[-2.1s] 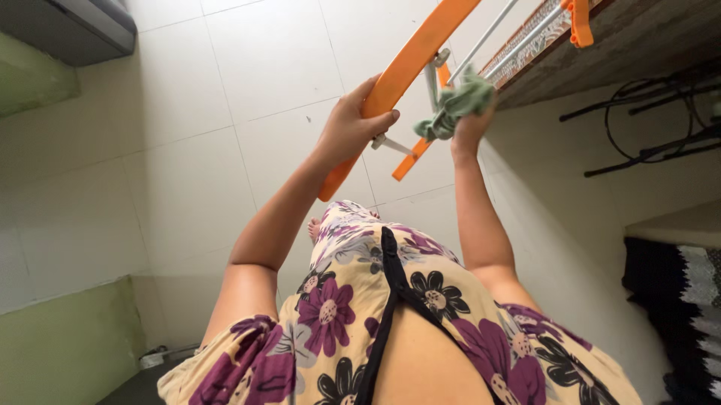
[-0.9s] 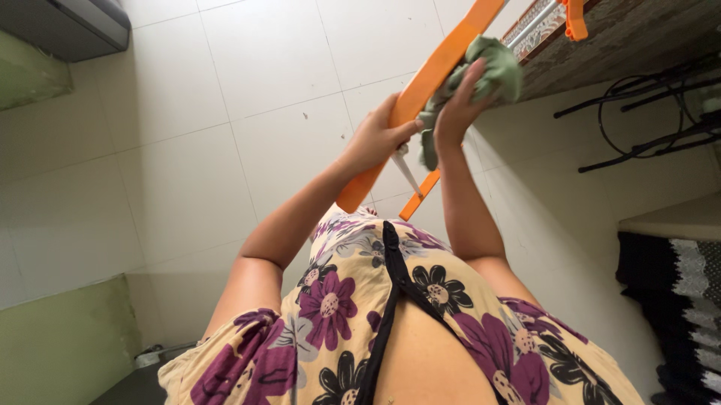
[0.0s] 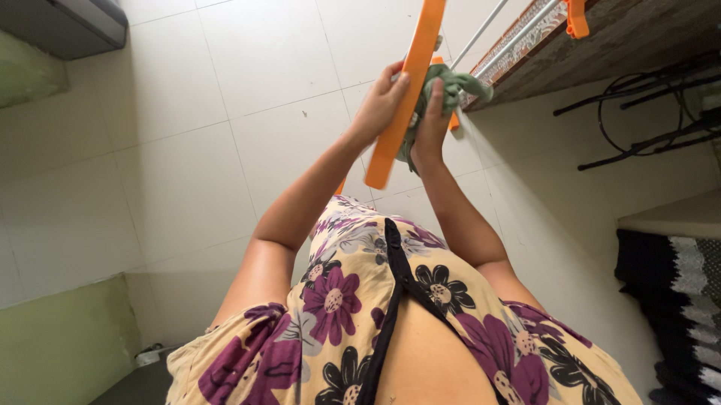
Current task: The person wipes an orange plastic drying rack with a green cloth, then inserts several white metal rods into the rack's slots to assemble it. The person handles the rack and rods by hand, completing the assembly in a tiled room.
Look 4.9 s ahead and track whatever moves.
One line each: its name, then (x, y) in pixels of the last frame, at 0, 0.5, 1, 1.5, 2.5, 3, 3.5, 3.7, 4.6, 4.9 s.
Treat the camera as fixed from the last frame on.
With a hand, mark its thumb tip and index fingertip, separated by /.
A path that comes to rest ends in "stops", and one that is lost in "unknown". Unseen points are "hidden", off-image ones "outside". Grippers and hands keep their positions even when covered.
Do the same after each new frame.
orange rack side frame with white rods: (408, 96) (381, 95) (386, 95) (384, 92) (369, 81) (345, 100) (314, 113) (316, 107) (379, 41) (377, 49)
green cloth: (442, 96) (422, 108) (424, 90) (441, 79) (453, 103) (450, 80) (421, 153) (413, 128) (402, 71) (410, 76)
left hand: (404, 75)/(409, 64) (386, 60)/(390, 48) (394, 48)/(402, 37) (397, 49)/(419, 37) (327, 54)/(366, 79) (283, 38)/(326, 63) outside/(170, 9) outside/(233, 25) (371, 57)/(366, 30) (388, 58)/outside
right hand: (440, 92)/(428, 85) (430, 98)/(428, 83) (435, 81)/(431, 67) (430, 52)/(426, 46) (446, 76)/(446, 67) (433, 56)/(424, 56) (406, 139)/(407, 137) (397, 111)/(396, 109) (373, 48)/(382, 25) (381, 48)/(376, 41)

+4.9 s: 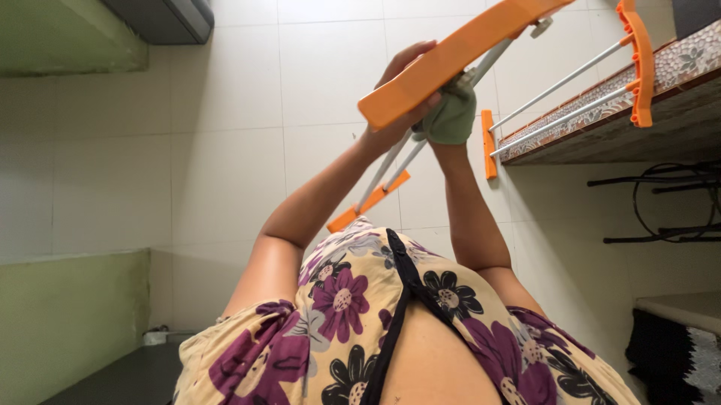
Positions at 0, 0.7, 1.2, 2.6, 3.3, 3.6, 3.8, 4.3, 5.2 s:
orange rack side frame with white rods: (428, 84) (448, 70) (456, 74) (411, 81) (400, 83) (390, 82) (408, 91) (412, 111) (420, 151)
green cloth: (449, 115) (429, 142) (460, 117) (409, 115) (472, 119) (455, 113) (422, 136) (456, 145) (465, 136)
left hand: (441, 94)/(435, 41) (453, 100)/(444, 82) (450, 107)/(441, 87) (394, 19)/(383, 11) (344, 33)/(347, 30) (301, 32)/(334, 19) (333, 55)/(336, 55) (411, 102)/(418, 89) (426, 157)/(428, 149)
right hand: (429, 85)/(424, 78) (414, 114)/(424, 94) (414, 109)/(418, 99) (389, 96)/(391, 100) (466, 97)/(489, 83) (431, 104)/(438, 87) (409, 107)/(416, 96) (469, 124)/(458, 118) (446, 141)/(443, 135)

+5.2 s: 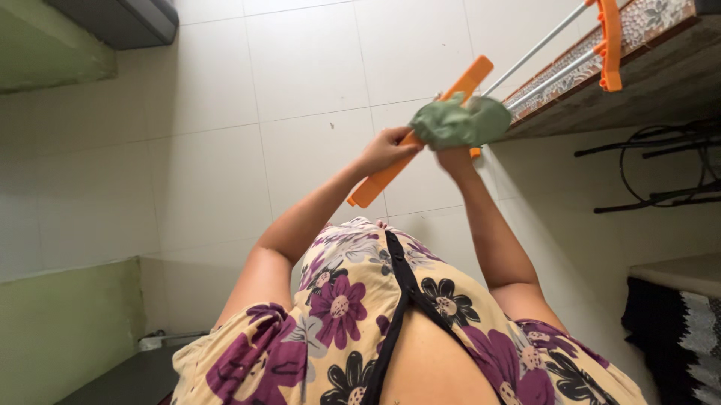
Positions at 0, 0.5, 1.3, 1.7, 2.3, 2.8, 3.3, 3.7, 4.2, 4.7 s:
orange rack side frame with white rods: (415, 141) (429, 150) (424, 157) (412, 155) (408, 156) (404, 156) (408, 150) (400, 154) (404, 148) (406, 146)
green cloth: (460, 121) (455, 128) (447, 121) (452, 133) (408, 156) (438, 142) (462, 131) (419, 133) (429, 144) (440, 133)
left hand: (421, 147)/(422, 138) (426, 159)/(429, 149) (413, 166)/(412, 155) (406, 164)/(398, 154) (404, 162)/(400, 151) (397, 165)/(387, 159) (399, 162)/(387, 155) (396, 167)/(388, 152) (399, 159)/(393, 148) (401, 160)/(395, 148)
right hand: (441, 128)/(437, 123) (451, 126)/(463, 116) (447, 133)/(451, 118) (464, 120)/(462, 122) (422, 160)/(418, 144) (445, 136)/(455, 121) (470, 120)/(479, 115) (436, 133)/(431, 118) (443, 125)/(450, 115) (448, 126)/(459, 121)

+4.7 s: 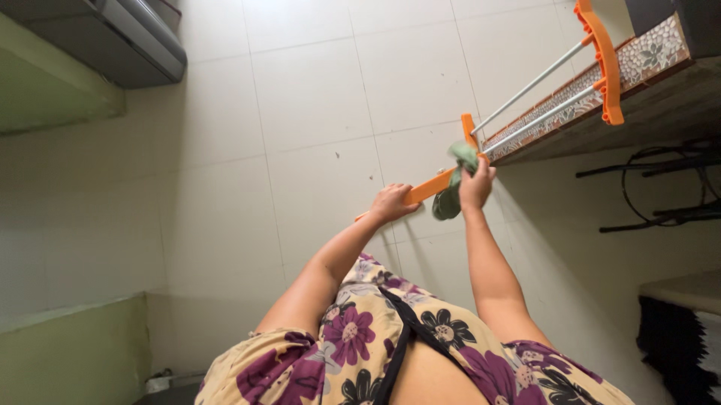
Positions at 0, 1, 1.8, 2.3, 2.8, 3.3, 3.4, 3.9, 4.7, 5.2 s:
orange rack side frame with white rods: (422, 191) (465, 220) (509, 217) (494, 215) (480, 191) (485, 170) (495, 163) (480, 149) (459, 146) (469, 167)
green cloth: (456, 174) (478, 200) (551, 189) (509, 192) (477, 167) (506, 114) (528, 81) (489, 78) (470, 94) (449, 154)
left hand: (419, 206)/(412, 193) (476, 231)/(470, 217) (507, 238)/(499, 227) (510, 228)/(499, 209) (496, 201)/(482, 187) (499, 187)/(482, 178) (504, 186)/(487, 180) (469, 155)/(478, 156) (451, 144)/(464, 152) (487, 168)/(470, 165)
right hand: (463, 168)/(475, 162) (487, 217)/(496, 204) (527, 205)/(538, 193) (514, 190)/(518, 178) (487, 169)/(490, 152) (502, 116)/(492, 108) (516, 86)/(520, 73) (498, 84)/(507, 62) (480, 107)/(478, 87) (466, 137)/(448, 129)

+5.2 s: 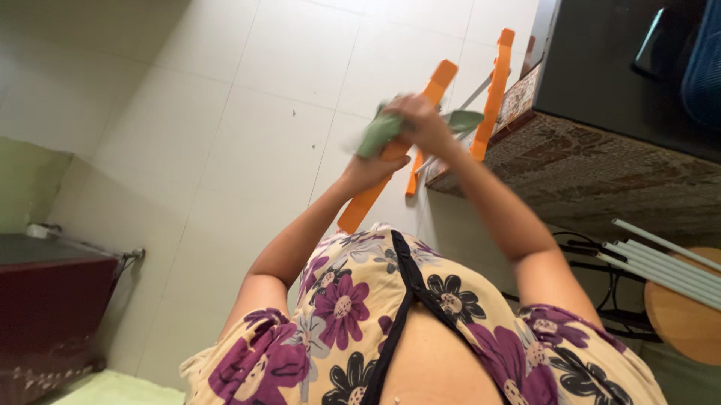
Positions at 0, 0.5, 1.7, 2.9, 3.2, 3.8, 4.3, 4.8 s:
orange rack side frame with white rods: (394, 151) (413, 164) (397, 161) (408, 149) (407, 155) (407, 148) (395, 153) (381, 117)
green cloth: (383, 132) (413, 111) (419, 101) (447, 88) (444, 77) (458, 77) (411, 106) (375, 140)
left hand: (408, 157)/(397, 151) (416, 181)/(399, 170) (408, 168)/(397, 172) (413, 163)/(398, 163) (410, 170)/(398, 169) (409, 166)/(402, 165) (393, 133)/(398, 141) (343, 71)/(381, 107)
right hand: (405, 124)/(392, 108) (415, 111)/(421, 104) (413, 114)/(417, 96) (449, 73)/(442, 71) (449, 75)/(451, 65) (477, 61)/(458, 76) (415, 114)/(425, 102) (380, 149)/(381, 151)

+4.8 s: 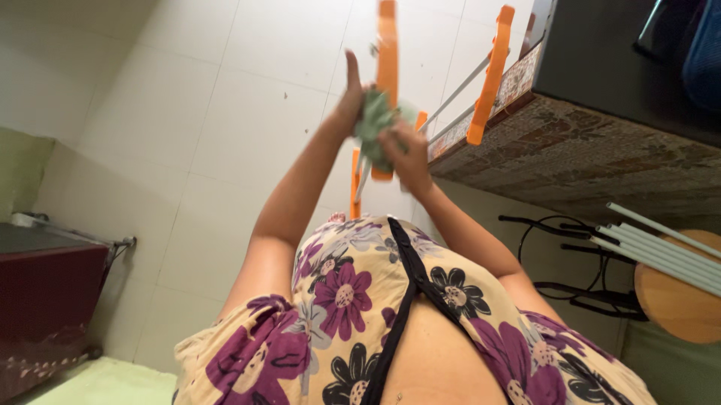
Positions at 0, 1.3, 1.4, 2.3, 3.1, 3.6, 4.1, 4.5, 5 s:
orange rack side frame with white rods: (383, 101) (403, 107) (400, 106) (403, 133) (410, 139) (406, 137) (407, 126) (408, 118) (410, 111)
green cloth: (377, 124) (439, 40) (437, 72) (449, 53) (431, 88) (419, 98) (467, 69) (493, 85) (568, 49)
left hand: (345, 51)/(383, 90) (395, 78)/(404, 107) (389, 80)/(398, 108) (396, 118)/(396, 139) (406, 124)/(395, 151) (404, 119)/(403, 131) (404, 107)/(404, 131) (403, 103)/(407, 128) (413, 109)/(410, 122)
right hand: (383, 133)/(383, 135) (452, 26)/(453, 20) (450, 31)/(447, 21) (448, 63)/(444, 52) (438, 98)/(439, 86) (419, 126)/(416, 108) (463, 91)/(480, 71) (532, 71)/(534, 52) (540, 71)/(561, 53)

